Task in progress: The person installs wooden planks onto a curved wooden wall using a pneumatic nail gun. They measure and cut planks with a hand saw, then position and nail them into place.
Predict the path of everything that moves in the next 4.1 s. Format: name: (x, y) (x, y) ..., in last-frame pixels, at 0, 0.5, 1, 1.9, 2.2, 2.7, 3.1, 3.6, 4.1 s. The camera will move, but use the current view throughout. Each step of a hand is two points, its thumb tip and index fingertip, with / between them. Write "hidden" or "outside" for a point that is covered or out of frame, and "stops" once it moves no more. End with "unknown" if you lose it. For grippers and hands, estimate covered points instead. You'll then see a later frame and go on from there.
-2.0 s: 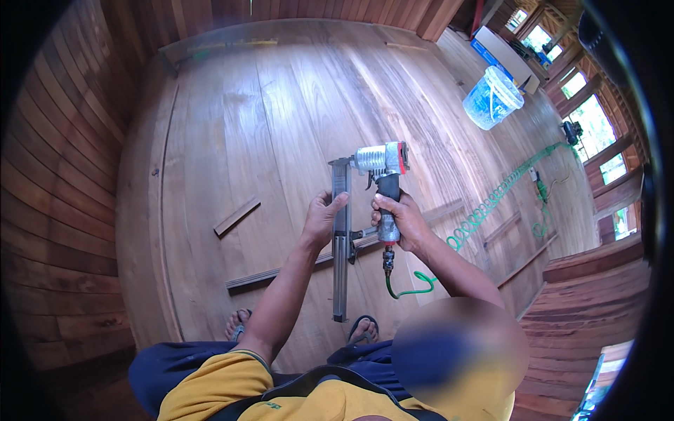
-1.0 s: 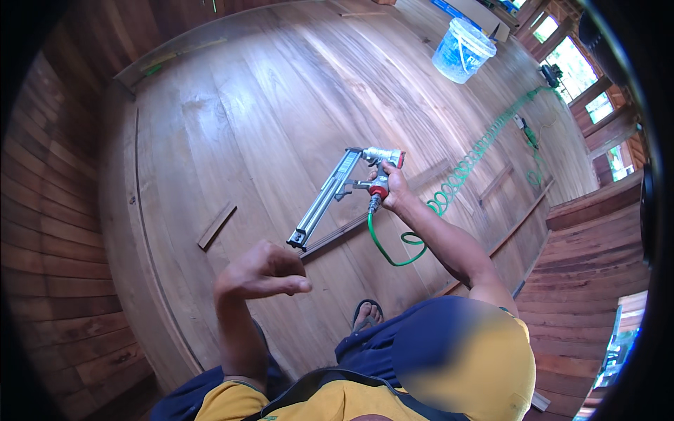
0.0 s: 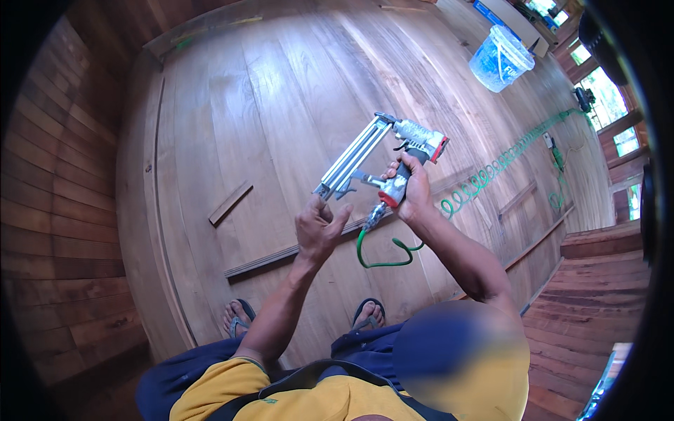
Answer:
silver pneumatic nail gun: (388, 160) (353, 170) (261, 165) (326, 192) (234, 202) (165, 309) (168, 316) (175, 303) (166, 316)
short dark wood strip: (231, 203) (231, 203) (231, 203) (225, 209) (147, 328) (194, 404) outside outside outside
left hand: (348, 207)/(325, 219) (324, 207)/(312, 208) (244, 210)/(224, 235) (214, 223)/(213, 211) (151, 337)/(144, 325) (197, 405)/(196, 408) outside outside outside
right hand: (402, 154)/(400, 162) (361, 171)/(365, 177) (270, 170)/(273, 175) (337, 177)/(338, 183) (239, 194)/(251, 194) (165, 306)/(162, 302) (155, 313)/(165, 306) (170, 296)/(165, 282) (188, 411)/(180, 411)

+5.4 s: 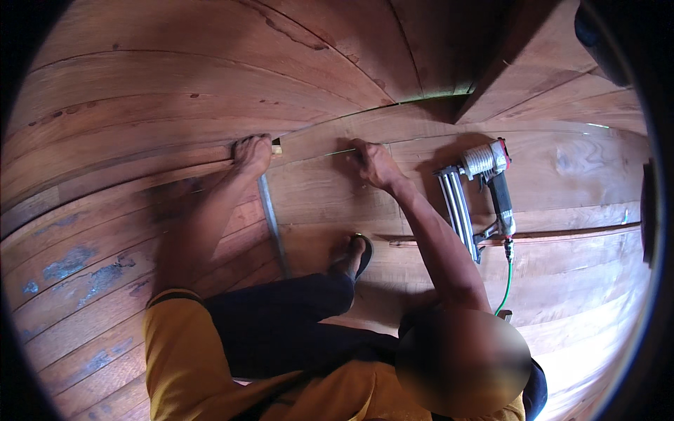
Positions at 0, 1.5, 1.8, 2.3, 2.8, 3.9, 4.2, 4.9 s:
short dark wood strip: (275, 149) (286, 133) (283, 137) (281, 138) hidden hidden hidden (285, 145)
left hand: (267, 145)/(265, 145) (286, 138)/(284, 134) (275, 151)/(271, 152) (274, 158)/(276, 157) (273, 153)/(275, 151) (286, 145)/(284, 144) (290, 139)/(288, 143) (301, 153)/(298, 149)
right hand: (350, 158)/(352, 146) (291, 159)/(291, 152) (282, 156)/(288, 155) (281, 156)/(286, 149) (299, 151)/(293, 138) (311, 166)/(301, 153) (310, 167)/(308, 156) (299, 162)/(297, 150)

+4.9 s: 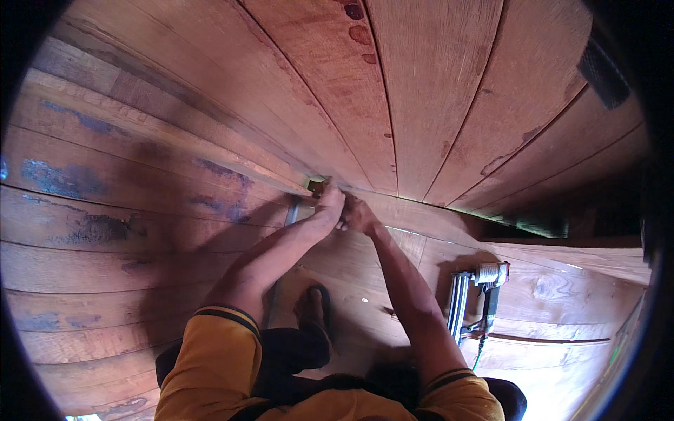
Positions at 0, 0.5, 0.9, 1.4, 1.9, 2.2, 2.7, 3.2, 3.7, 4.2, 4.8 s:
left hand: (331, 204)/(329, 199) (331, 198)/(329, 197) (328, 196)/(327, 192) (330, 195)/(329, 189) (331, 201)/(327, 199) (316, 200)/(313, 200) (310, 204)/(309, 200) (324, 199)/(315, 194) (322, 199)/(315, 193) (322, 189)/(320, 189) (318, 195)/(317, 196)
right hand: (335, 215)/(335, 202) (353, 230)/(355, 215) (352, 228)/(350, 215) (353, 228)/(348, 209) (353, 227)/(349, 210) (353, 230)/(347, 215) (352, 228)/(347, 213) (351, 230)/(346, 216) (352, 228)/(347, 214) (342, 226)/(340, 210) (318, 210)/(317, 201)

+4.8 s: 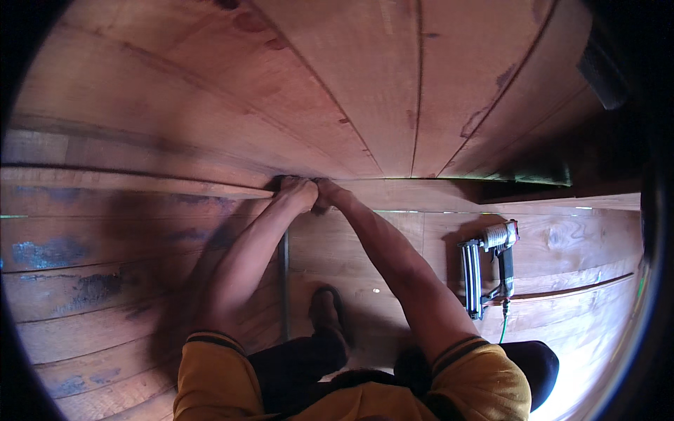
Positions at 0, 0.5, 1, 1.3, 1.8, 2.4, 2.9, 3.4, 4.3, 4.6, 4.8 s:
left hand: (304, 196)/(305, 197) (343, 267)/(339, 259) (330, 226)/(324, 213) (303, 215)/(298, 210) (286, 234)/(288, 210) (290, 231)/(285, 211) (293, 235)/(286, 214) (293, 239)/(287, 211) (340, 288)/(335, 260) (351, 286)/(341, 244) (351, 290)/(341, 246)
right hand: (309, 211)/(306, 201) (313, 208)/(313, 199) (306, 195)/(311, 189) (299, 195)/(298, 189) (294, 201)/(295, 197) (300, 196)/(301, 195) (299, 194)/(302, 189) (300, 192)/(302, 187) (302, 188)/(305, 193) (303, 185)/(308, 195) (305, 182)/(312, 193)

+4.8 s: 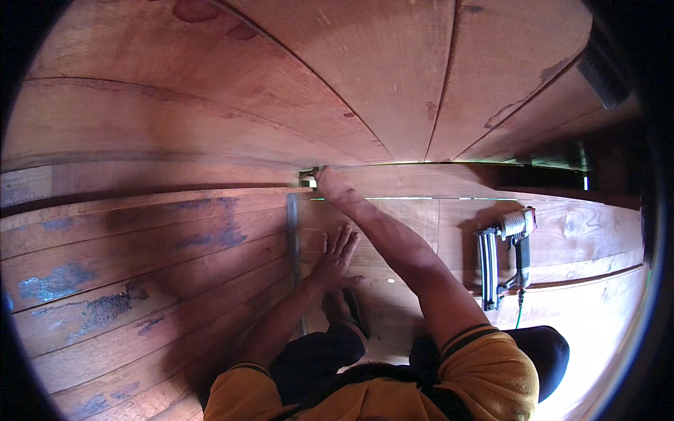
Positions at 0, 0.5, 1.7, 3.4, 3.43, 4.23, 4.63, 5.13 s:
short dark wood strip: (310, 176) (309, 175) (529, 301) (512, 281) (512, 280) (508, 261) (512, 275) (519, 298)
left hand: (365, 280)/(353, 234) (365, 283)/(355, 235) (507, 318)/(517, 296) (515, 282)/(501, 286) (515, 282)/(501, 286) (510, 267)/(503, 272) (510, 274)/(496, 279) (519, 300)/(502, 303)
right hand: (312, 170)/(321, 181) (320, 179)/(318, 175) (549, 313)/(538, 304) (449, 366)/(457, 368) (449, 366)/(458, 368) (457, 342)/(469, 343) (465, 323)/(478, 324) (463, 316)/(479, 315)

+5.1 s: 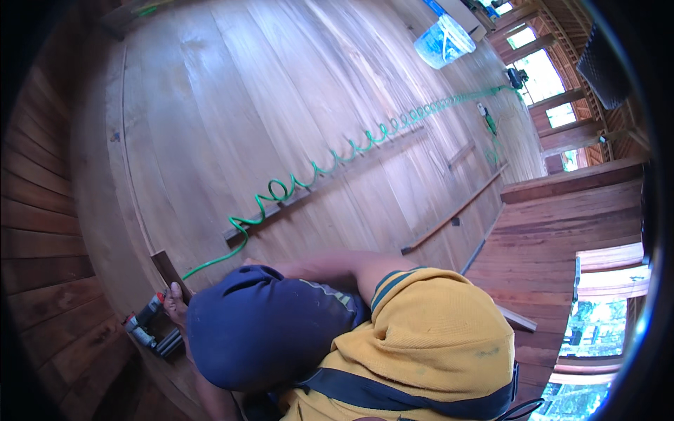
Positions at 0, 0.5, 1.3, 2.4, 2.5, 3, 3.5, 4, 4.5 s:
short dark wood strip: (171, 278) (162, 238) (254, 144) (249, 136) (249, 135) (245, 138) (231, 144) (192, 136) (289, 157)
small pale wood strip: (440, 165) (440, 165) (440, 165) (440, 165) (440, 165) (440, 165) (440, 165) (426, 168) (357, 162)
left hand: (170, 282)/(187, 287) (159, 240)/(175, 252) (258, 143)/(254, 158) (252, 133)/(250, 147) (253, 132)/(250, 147) (250, 136)/(247, 148) (232, 143)/(233, 153) (199, 141)/(203, 159) (288, 170)/(288, 167)
right hand: (240, 275)/(232, 253) (344, 206)/(360, 188) (361, 208)/(371, 194) (359, 202)/(367, 189) (360, 202)/(367, 188) (359, 203)/(368, 189) (378, 199)/(379, 193) (421, 173)/(427, 168) (358, 179)/(354, 162)

